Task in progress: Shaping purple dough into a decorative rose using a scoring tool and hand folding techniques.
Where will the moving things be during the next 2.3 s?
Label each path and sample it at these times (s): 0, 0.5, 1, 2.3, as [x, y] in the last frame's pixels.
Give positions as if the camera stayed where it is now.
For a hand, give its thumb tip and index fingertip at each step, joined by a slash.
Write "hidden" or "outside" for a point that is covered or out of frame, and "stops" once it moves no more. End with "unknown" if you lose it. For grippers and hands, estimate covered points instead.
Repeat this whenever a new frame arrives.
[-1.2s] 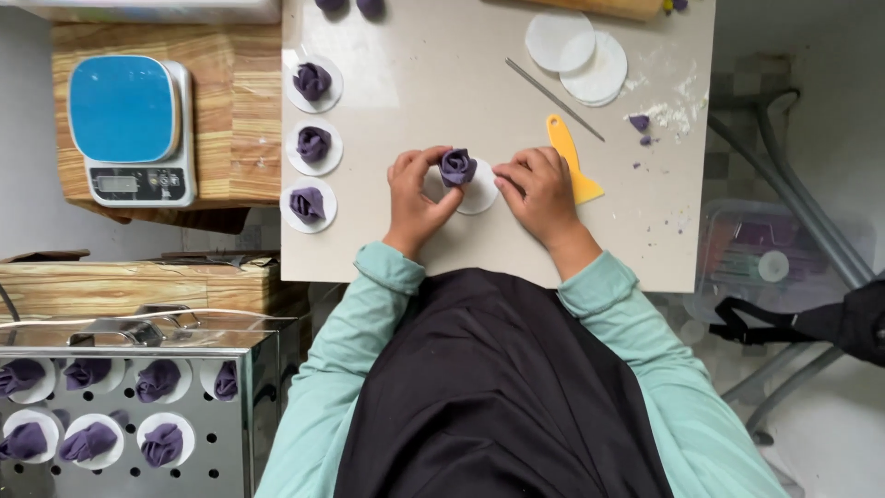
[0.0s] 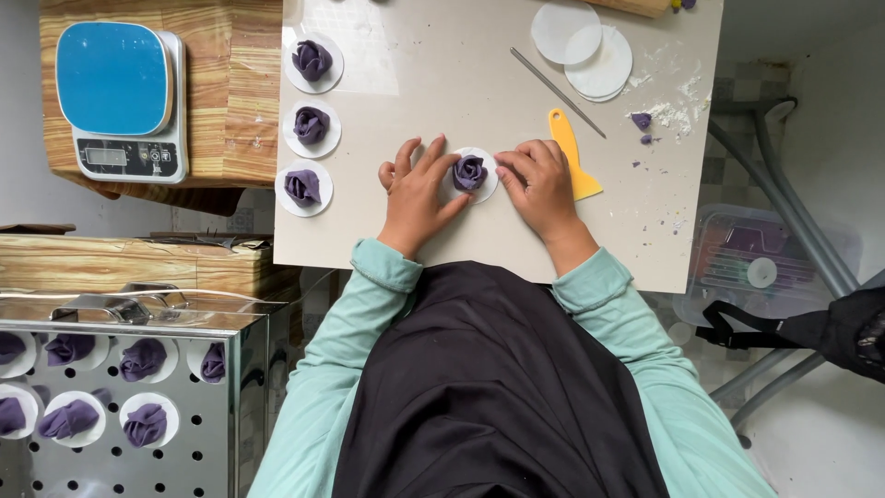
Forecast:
left hand: [467, 197]/[458, 157] [464, 191]/[450, 156] [465, 191]/[450, 155] [482, 222]/[471, 176]
right hand: [499, 166]/[500, 160] [475, 190]/[485, 160] [478, 189]/[486, 164] [513, 155]/[510, 152]

